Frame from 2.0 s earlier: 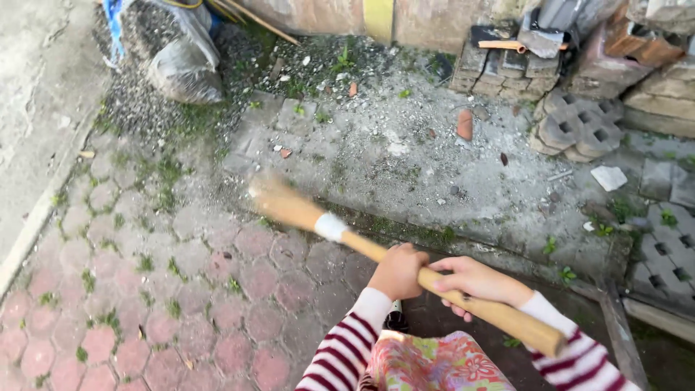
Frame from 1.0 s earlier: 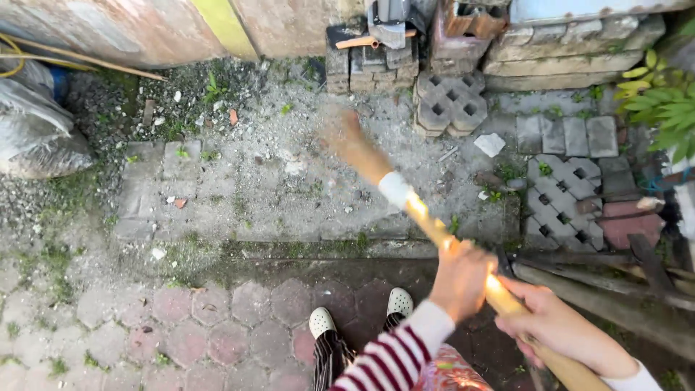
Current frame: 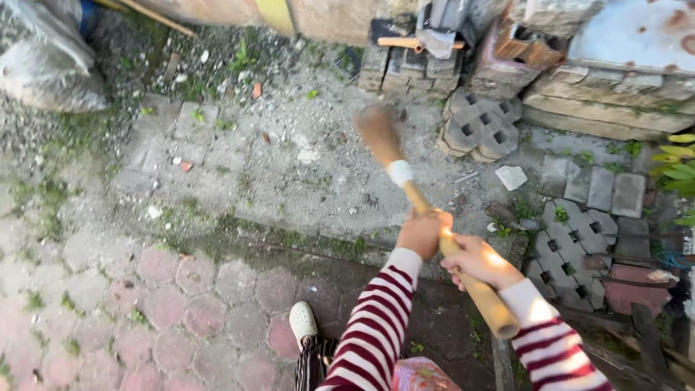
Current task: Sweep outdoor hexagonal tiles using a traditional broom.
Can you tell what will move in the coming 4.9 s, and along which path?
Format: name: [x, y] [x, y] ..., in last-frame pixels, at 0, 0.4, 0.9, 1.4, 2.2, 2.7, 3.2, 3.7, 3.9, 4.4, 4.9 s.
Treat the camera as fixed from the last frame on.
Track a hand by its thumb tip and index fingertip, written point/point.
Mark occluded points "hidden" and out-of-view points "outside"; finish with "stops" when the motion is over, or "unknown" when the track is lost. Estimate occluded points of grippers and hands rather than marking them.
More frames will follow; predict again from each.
stick broom with bamboo handle: [419, 203] [427, 207] [433, 212] [331, 214] [196, 196] [240, 197] [222, 211] [198, 48] outside outside outside
left hand: [443, 236]/[448, 229] [466, 249]/[469, 245] [473, 270]/[478, 256] [371, 242]/[371, 236] [265, 213]/[258, 204] [294, 228]/[289, 211] [278, 231]/[271, 218] [295, 135]/[269, 106] [378, 65]/[350, 51] [416, 36]/[385, 18] [372, 88]/[364, 34]
right hand: [446, 263]/[450, 257] [474, 295]/[471, 259] [478, 306]/[478, 266] [362, 270]/[362, 261] [239, 228]/[239, 216] [271, 229]/[281, 227] [257, 241]/[260, 238] [298, 195]/[303, 130] [359, 172]/[382, 83] [386, 142]/[406, 37] [363, 155]/[357, 48]

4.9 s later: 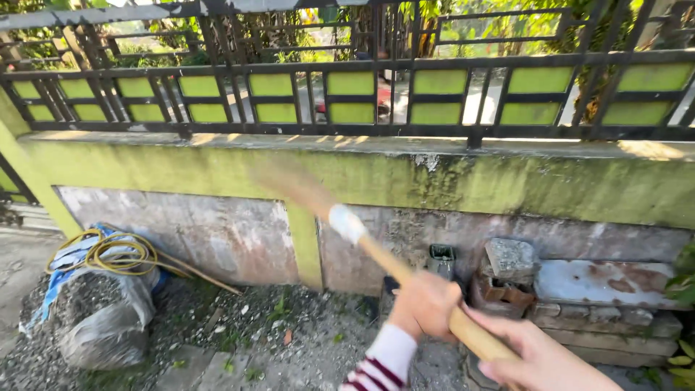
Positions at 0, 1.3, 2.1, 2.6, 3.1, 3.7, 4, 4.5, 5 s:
stick broom with bamboo handle: [389, 263] [260, 293] outside [268, 336] [256, 318] [218, 332] [154, 386] outside outside
left hand: [459, 331]/[451, 304] [306, 314]/[300, 310] outside [305, 341]/[300, 338] [288, 325]/[286, 321] [249, 335]/[248, 332] [208, 368]/[206, 366] outside outside
right hand: [483, 370]/[459, 311] [300, 354]/[298, 317] outside [302, 341]/[303, 344] [282, 328]/[284, 330] [241, 339]/[244, 342] [205, 350]/[201, 360] outside [87, 388]/outside

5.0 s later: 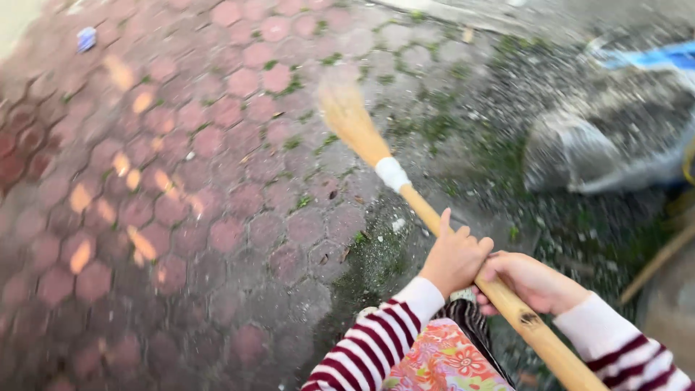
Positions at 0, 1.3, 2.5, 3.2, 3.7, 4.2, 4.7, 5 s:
stick broom with bamboo handle: [426, 213] [498, 238] [414, 222] [341, 167] [274, 275] [342, 104] [354, 122] [320, 109]
left hand: [478, 254]/[475, 251] [451, 271]/[456, 265] [431, 263]/[436, 260] [313, 232]/[315, 221] [287, 297]/[271, 277] [324, 180]/[318, 163] [333, 152]/[332, 134] [314, 170]/[301, 150]
right hand: [480, 278]/[476, 273] [574, 244]/[522, 231] [469, 245]/[439, 223] [374, 191]/[361, 173] [305, 277]/[298, 278] [362, 128]/[358, 123] [382, 131]/[371, 129] [349, 125]/[335, 119]

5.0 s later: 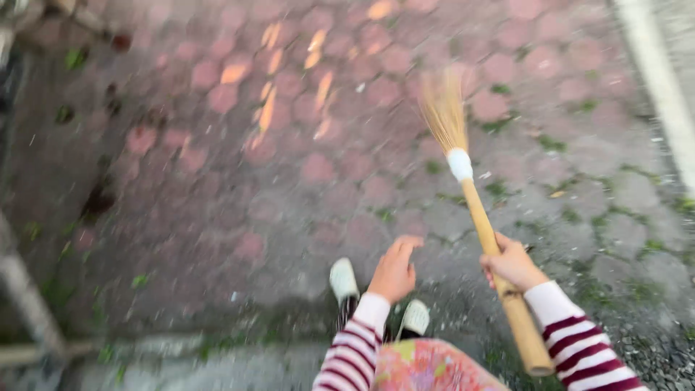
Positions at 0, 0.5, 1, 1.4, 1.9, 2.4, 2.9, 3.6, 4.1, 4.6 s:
stick broom with bamboo handle: [479, 216] [251, 236] [366, 167] [341, 158] [413, 112] [462, 105] [406, 42] [427, 14] [405, 15] outside
left hand: [408, 267]/[419, 243] [287, 257]/[276, 233] [371, 202]/[374, 189] [340, 191]/[350, 175] [369, 140]/[380, 124] [397, 107]/[406, 91] [394, 58]/[407, 45] [375, 24]/[391, 6] [399, 38]/[408, 22] outside
right hand: [482, 261]/[478, 236] [285, 267]/[282, 247] [362, 216]/[369, 206] [350, 207]/[357, 189] [406, 152]/[414, 136] [463, 131]/[463, 129] [401, 80]/[413, 72] [413, 47]/[433, 41] [407, 42]/[410, 41] [460, 2]/outside

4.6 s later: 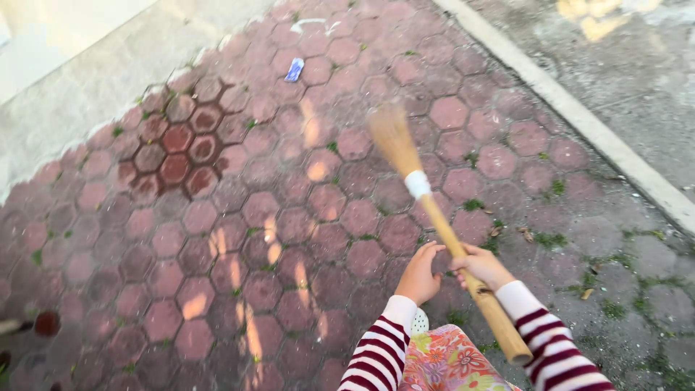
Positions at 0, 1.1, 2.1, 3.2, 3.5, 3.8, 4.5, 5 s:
stick broom with bamboo handle: [440, 223] [269, 92] [325, 36] [164, 61] [177, 67] [272, 53] [253, 83] [233, 16]
left hand: [438, 277]/[442, 247] [276, 130]/[270, 110] [290, 69]/[285, 46] [146, 80]/[143, 62] [156, 77]/[153, 56] [181, 72]/[181, 54] [276, 98]/[270, 83] [247, 32]/[244, 23]
right hand: [455, 264]/[453, 243] [274, 114]/[275, 110] [320, 63]/[337, 57] [150, 82]/[173, 77] [180, 82]/[194, 80] [264, 70]/[271, 68] [261, 92]/[265, 100] [243, 47]/[251, 49]

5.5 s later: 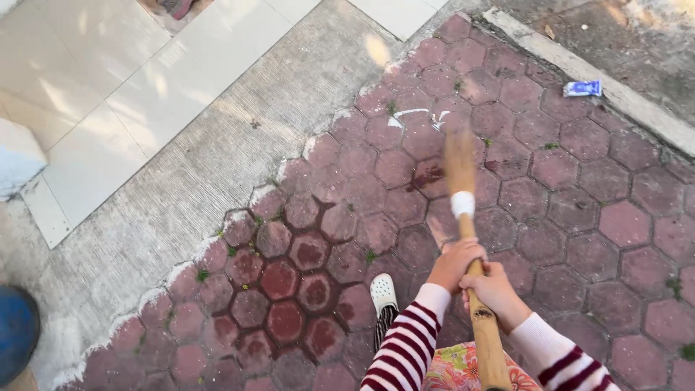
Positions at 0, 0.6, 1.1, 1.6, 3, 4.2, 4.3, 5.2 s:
stick broom with bamboo handle: [468, 231] [281, 201] [365, 161] [463, 153] [475, 2] [666, 65] [652, 68] [663, 99]
left hand: [477, 263]/[480, 258] [305, 217]/[305, 216] [374, 195]/[373, 192] [467, 179]/[467, 180] [481, 31]/[483, 26] [652, 114]/[663, 106] [655, 120]/[670, 109] [654, 139]/[661, 135]
right hand: [459, 281]/[467, 270] [304, 235]/[305, 235] [353, 221]/[372, 220] [449, 197]/[458, 196] [472, 36]/[474, 46] [642, 109]/[668, 110] [658, 118]/[678, 118] [661, 135]/[666, 143]

